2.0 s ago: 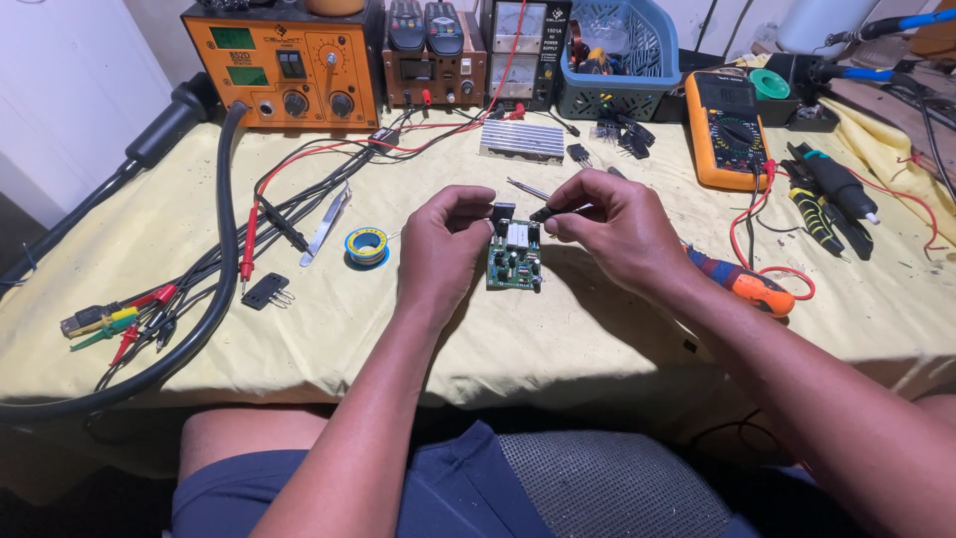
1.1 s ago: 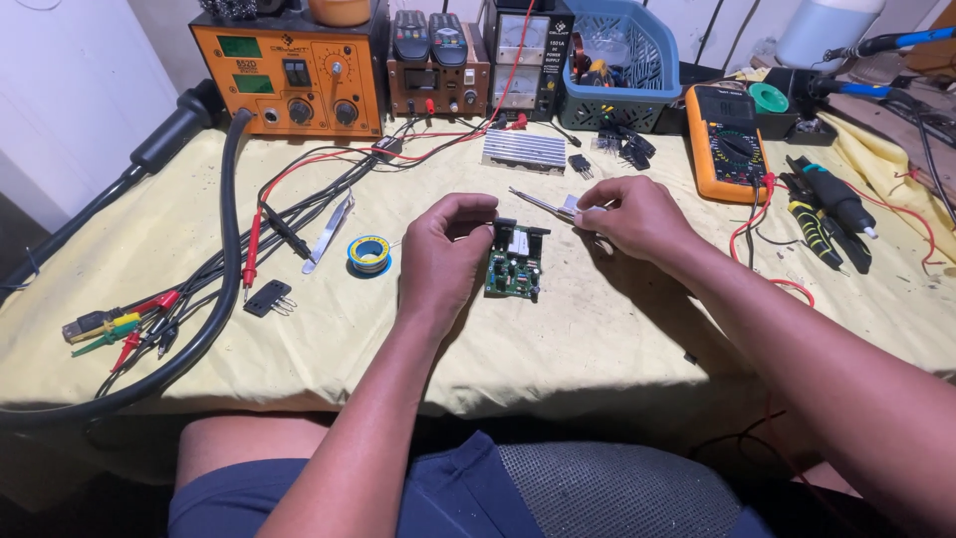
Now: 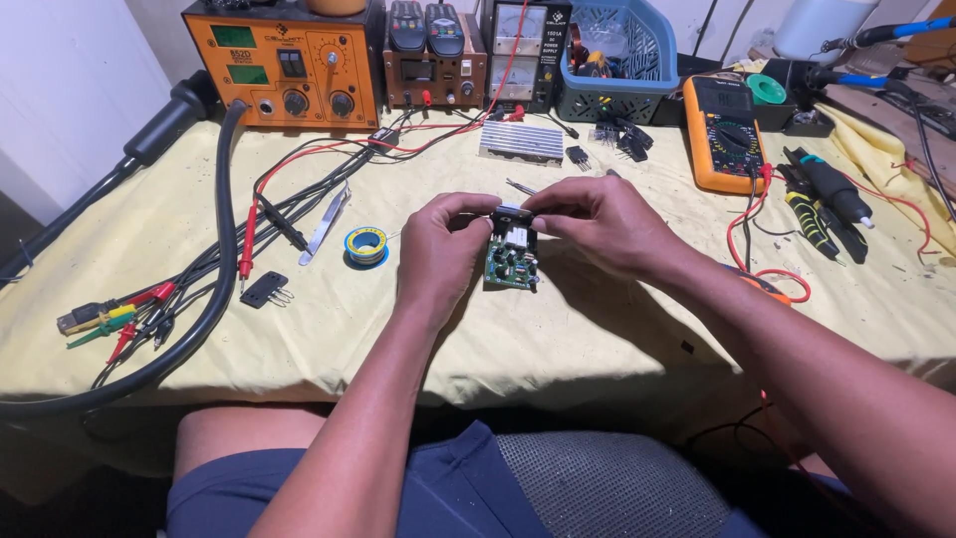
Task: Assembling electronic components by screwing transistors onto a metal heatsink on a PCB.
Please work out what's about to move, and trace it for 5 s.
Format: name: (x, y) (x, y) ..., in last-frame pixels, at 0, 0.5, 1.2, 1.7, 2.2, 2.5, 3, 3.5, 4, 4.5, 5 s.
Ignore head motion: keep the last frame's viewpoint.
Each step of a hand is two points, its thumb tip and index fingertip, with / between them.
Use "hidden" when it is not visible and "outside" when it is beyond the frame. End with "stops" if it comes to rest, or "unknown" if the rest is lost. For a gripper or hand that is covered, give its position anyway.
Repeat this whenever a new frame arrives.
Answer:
green circuit board with two black transistors: (511, 257) (512, 257) (515, 255) (524, 255) (519, 233) stops
left hand: (486, 226)/(503, 204) (497, 218)/(503, 201) (496, 215)/(500, 204) stops
right hand: (536, 222)/(517, 207) (534, 218)/(516, 207) (539, 233)/(533, 206) (546, 218)/(541, 196) (538, 202)/(531, 184) (536, 198)/(530, 175) (536, 203)/(533, 186) (537, 208)/(534, 191) stops

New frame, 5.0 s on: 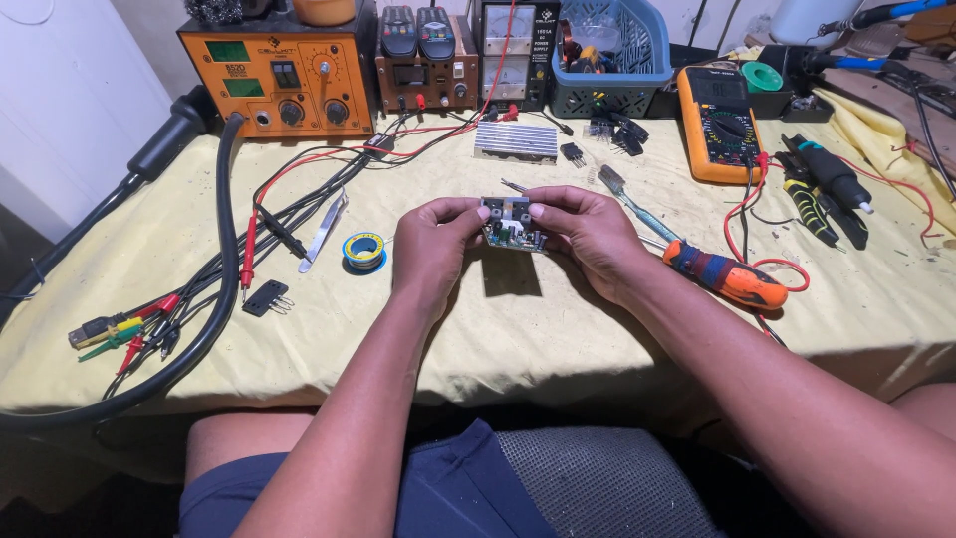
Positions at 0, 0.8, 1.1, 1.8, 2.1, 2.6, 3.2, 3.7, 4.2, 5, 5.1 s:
left hand: (490, 213)/(486, 206) (489, 212)/(487, 201) (488, 212)/(486, 201) (488, 213)/(487, 201) (487, 215)/(487, 198) (487, 213)/(485, 195) (488, 213)/(488, 201) (480, 215)/(482, 203) (480, 216)/(483, 207) (480, 214)/(483, 186) (481, 214)/(484, 187)

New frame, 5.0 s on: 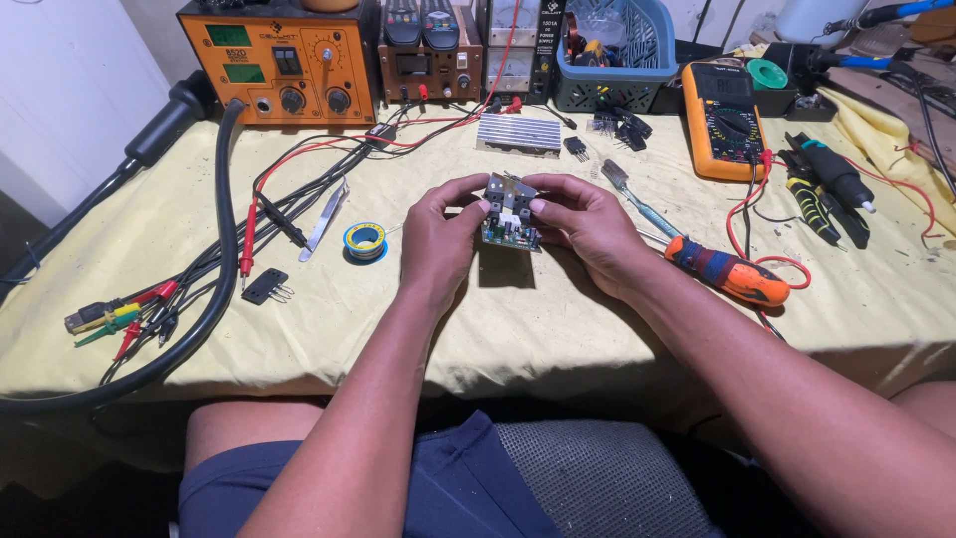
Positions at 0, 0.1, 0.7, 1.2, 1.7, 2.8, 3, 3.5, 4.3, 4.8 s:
green circuit board with two black transistors: (509, 229) (508, 232) (514, 242) (511, 246) (507, 248) (510, 236) (513, 239) (509, 231) stops
small L-shaped metal heatsink bracket: (511, 188) (510, 190) (524, 181) (534, 177) (539, 185) (538, 201) (542, 202) (567, 167) (520, 195) (516, 198)
left hand: (483, 205)/(487, 177) (483, 206)/(488, 178) (483, 210)/(487, 189) (485, 212)/(492, 195) (485, 208)/(495, 190) (511, 211)/(503, 196) (515, 209)/(508, 194) (503, 211)/(499, 207) stops
right hand: (526, 205)/(522, 182) (526, 205)/(522, 187) (539, 192)/(544, 178) (542, 199)/(545, 165) (554, 206)/(553, 166) (532, 189)/(530, 182) (534, 191)/(532, 182) (564, 179)/(576, 144) (547, 197)/(535, 175) (540, 201)/(530, 184)

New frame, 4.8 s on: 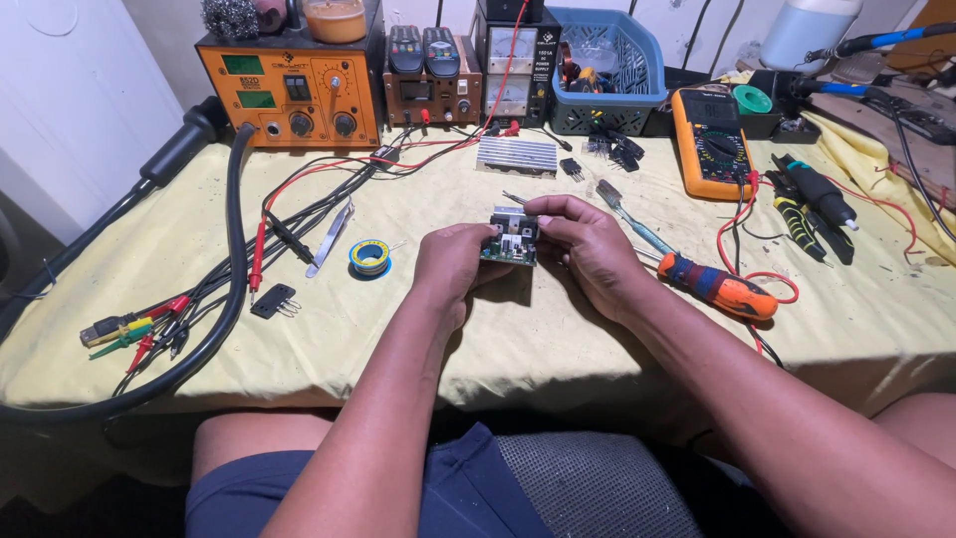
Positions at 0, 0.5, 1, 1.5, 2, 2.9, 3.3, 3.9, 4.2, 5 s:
small L-shaped metal heatsink bracket: (515, 217) (512, 217) (509, 220) (509, 221) (510, 220) (510, 216) (511, 212) (512, 212) (512, 213) (549, 191)
left hand: (496, 230)/(497, 230) (495, 227)/(499, 229) (494, 232)/(496, 230) (494, 231)/(496, 232) (491, 228)/(491, 238) (491, 226)/(493, 230) (498, 227)/(497, 221) (499, 228)/(499, 226) (500, 230)/(498, 227) (497, 221)/(497, 203)
right hand: (538, 219)/(529, 203) (536, 219)/(525, 199) (533, 227)/(525, 201) (533, 226)/(523, 198) (532, 227)/(525, 201) (530, 228)/(526, 199) (529, 228)/(528, 196) (532, 230)/(531, 192) (529, 230)/(529, 193) (565, 183)/(566, 167)

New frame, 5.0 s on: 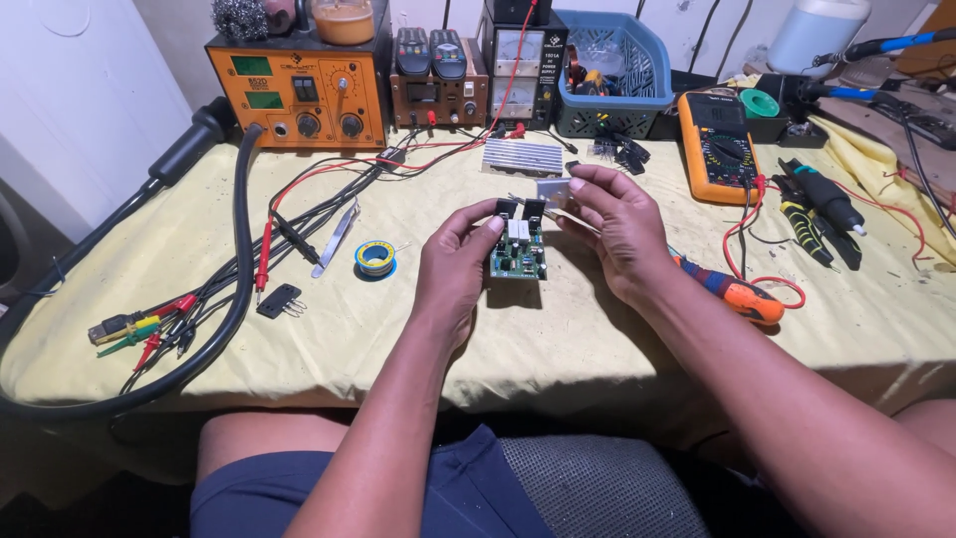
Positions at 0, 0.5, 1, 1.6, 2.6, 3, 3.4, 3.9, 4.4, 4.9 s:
green circuit board with two black transistors: (517, 247) (525, 257) (522, 259) (514, 237) (522, 244) (526, 247) (529, 241) (527, 232) (526, 229) (526, 223)
small L-shaped metal heatsink bracket: (554, 193) (547, 193) (523, 210) (517, 207) (522, 219) (523, 216) (523, 220) (522, 218) (518, 215) (517, 208)
left hand: (502, 223)/(503, 204) (514, 225)/(510, 202) (513, 224)/(510, 202) (495, 220)/(498, 209) (506, 228)/(507, 221) (507, 227)/(505, 218) (499, 224)/(508, 229) (499, 224)/(509, 232) (493, 223)/(505, 229) (497, 223)/(505, 221)
right hand: (571, 185)/(572, 169) (537, 194)/(531, 165) (539, 202)/(508, 181) (546, 216)/(530, 182) (547, 221)/(538, 205) (542, 216)/(534, 204) (541, 219)/(535, 208) (540, 220)/(532, 206) (540, 220)/(531, 197) (542, 222)/(533, 193)

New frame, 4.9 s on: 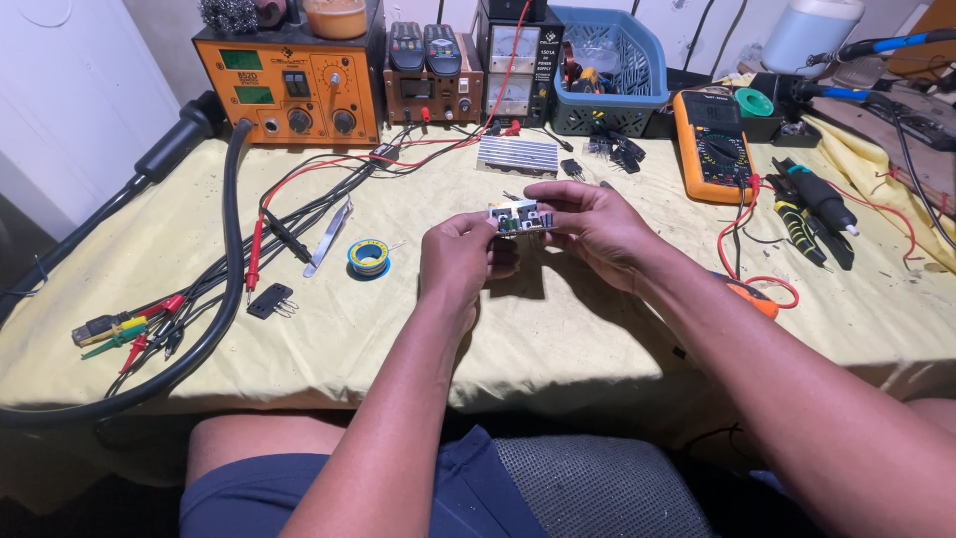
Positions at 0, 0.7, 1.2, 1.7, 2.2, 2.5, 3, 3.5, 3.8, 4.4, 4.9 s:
green circuit board with two black transistors: (521, 221) (524, 226) (525, 225) (525, 230) (527, 236) (524, 237) (518, 250) (517, 257) (514, 257) stops
left hand: (492, 221)/(500, 219) (491, 222)/(501, 218) (494, 224)/(504, 221) (490, 226)/(499, 224) (494, 228)/(506, 224) (492, 225)/(502, 221) (485, 227)/(499, 208) (487, 226)/(493, 203) (489, 224)/(496, 207) (487, 213)/(494, 193) (495, 221)/(502, 201)

